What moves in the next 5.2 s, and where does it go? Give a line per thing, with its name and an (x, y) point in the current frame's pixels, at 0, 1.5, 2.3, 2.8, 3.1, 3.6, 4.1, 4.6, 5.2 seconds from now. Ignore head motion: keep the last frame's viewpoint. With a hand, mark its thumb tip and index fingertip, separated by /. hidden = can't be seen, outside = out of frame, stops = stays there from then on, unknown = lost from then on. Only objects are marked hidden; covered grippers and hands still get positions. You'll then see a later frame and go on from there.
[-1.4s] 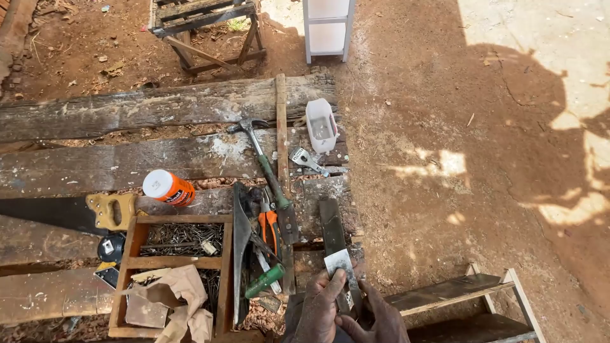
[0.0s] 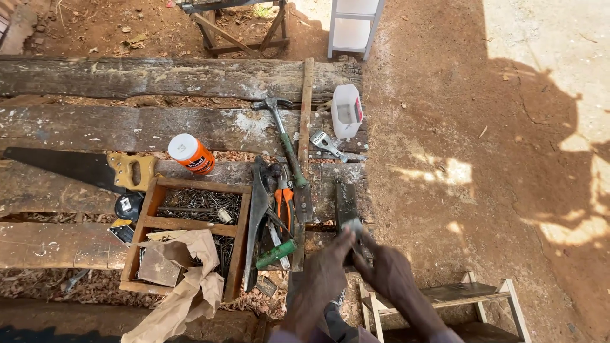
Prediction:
flat steel hand-plane blade: (356, 238) (360, 235) (360, 239) (359, 241) (362, 263) (362, 261) (363, 258) (362, 256) (363, 273)
left hand: (328, 270)/(351, 229) (375, 277)/(359, 217) (383, 280)/(360, 223) (379, 285)/(354, 220) (388, 312)/(356, 237) (390, 304)/(358, 231) (384, 303)/(363, 242) (387, 300)/(360, 242) (381, 317)/(363, 258)
right hand: (354, 253)/(358, 229) (349, 227)/(356, 210) (351, 239)/(356, 220) (351, 240)/(355, 219) (353, 267)/(359, 240) (354, 263)/(360, 235) (355, 262)/(360, 239) (355, 259)/(359, 240) (359, 283)/(362, 251)

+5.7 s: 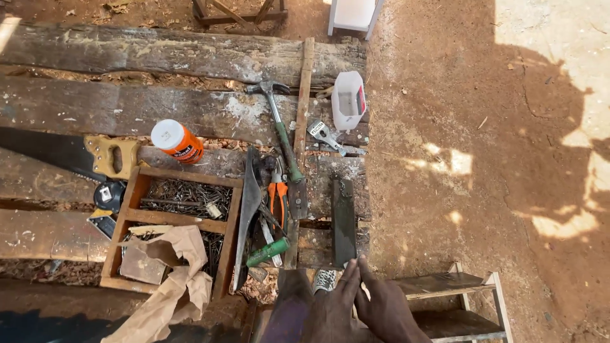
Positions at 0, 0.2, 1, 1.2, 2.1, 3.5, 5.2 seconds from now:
flat steel hand-plane blade: (360, 280) (358, 227) (359, 271) (357, 227) (351, 266) (361, 274) hidden
left hand: (365, 322)/(359, 263) (377, 271)/(355, 204) (372, 314)/(356, 250) (377, 272)/(352, 207) (368, 313)/(346, 241) (376, 313)/(357, 249) (361, 237)/(359, 184)
right hand: (355, 288)/(358, 256) (351, 226)/(356, 201) (352, 272)/(356, 242) (350, 225)/(353, 207) (345, 272)/(349, 240) (353, 272)/(357, 244) (358, 201)/(357, 203)

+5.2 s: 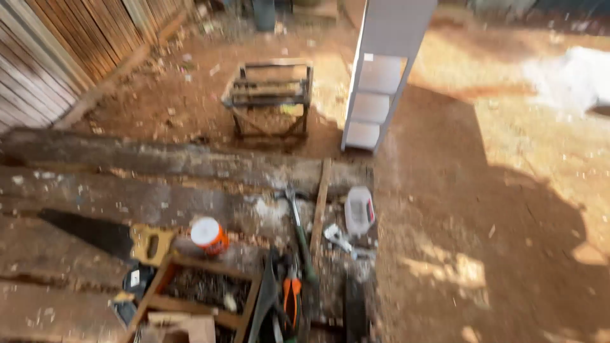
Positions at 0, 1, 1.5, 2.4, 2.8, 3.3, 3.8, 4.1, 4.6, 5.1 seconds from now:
flat steel hand-plane blade: hidden outside outside outside outside outside outside (362, 329) (365, 328) (367, 337)
left hand: outside/(368, 299) outside/(359, 337) outside outside outside outside outside outside/(358, 313) outside/(361, 316) outside/(365, 324)
right hand: (368, 316)/(367, 318) outside/(371, 328) outside outside outside outside outside (361, 328)/outside (357, 332)/(365, 338) (363, 341)/(365, 338)

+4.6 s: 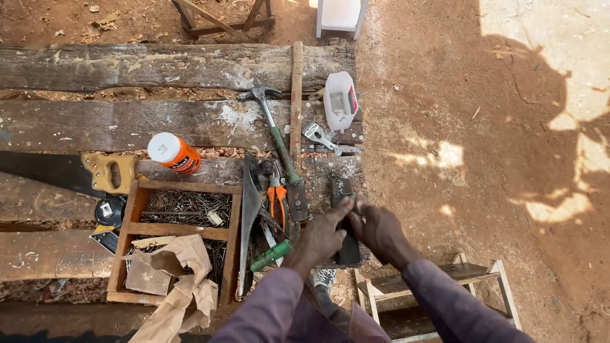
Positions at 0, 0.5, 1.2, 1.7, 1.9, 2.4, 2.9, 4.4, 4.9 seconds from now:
flat steel hand-plane blade: (354, 212) (357, 220) (357, 229) (358, 220) (362, 272) (360, 273) (361, 269) (359, 262) (359, 261)
left hand: (343, 235)/(350, 202) (345, 242)/(354, 208) (348, 257)/(354, 220) (357, 253)/(356, 208) (365, 320)/(360, 262) (361, 319)/(359, 262) (368, 315)/(358, 257) (375, 314)/(359, 255) (372, 303)/(357, 243)
right hand: (346, 216)/(354, 221) (352, 224)/(354, 221) (349, 234)/(350, 225) (352, 219)/(354, 228) (357, 277)/(356, 261) (355, 281)/(357, 251) (354, 275)/(355, 250) (353, 270)/(355, 246) (354, 265)/(353, 238)

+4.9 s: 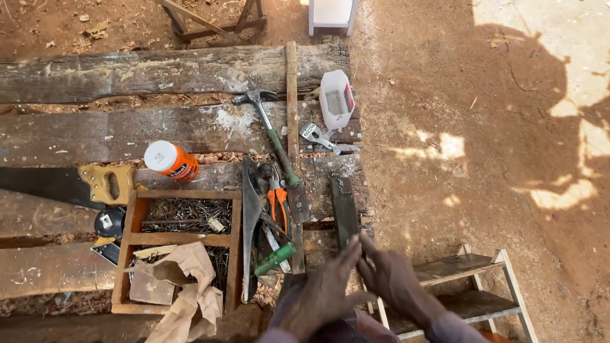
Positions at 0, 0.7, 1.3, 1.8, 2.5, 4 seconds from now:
flat steel hand-plane blade: (362, 254) (362, 253) (361, 230) (435, 299) (439, 325) (358, 236)
left hand: (377, 297)/(359, 237) (374, 290)/(359, 239) (368, 264)/(360, 217) (390, 268)/(374, 247) (459, 317)/(455, 321) (355, 271)/(356, 238)
right hand: (357, 259)/(355, 232) (356, 255)/(357, 232) (354, 230)/(356, 227) (439, 283)/(391, 270) (444, 310)/(381, 270) (357, 245)/(356, 219)

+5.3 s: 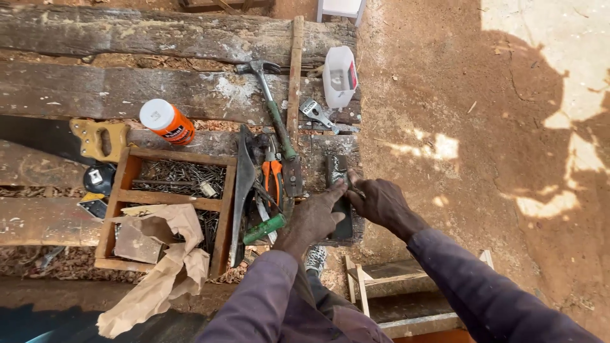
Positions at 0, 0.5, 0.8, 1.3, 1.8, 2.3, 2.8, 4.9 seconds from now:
flat steel hand-plane blade: (351, 191) (346, 188) (350, 229) (348, 230) (351, 215) (352, 206) (351, 204) hidden
left hand: (342, 218)/(345, 186) (342, 214)/(343, 181) (345, 265)/(344, 222) (344, 266)/(343, 220) (346, 247)/(347, 208) (346, 236)/(348, 203) (347, 232)/(347, 197) unknown
right hand: (347, 194)/(354, 189) (344, 195)/(358, 199) (349, 235)/(346, 218) (348, 235)/(345, 219) (347, 219)/(348, 208) (347, 215)/(348, 206) (348, 211)/(348, 201) unknown

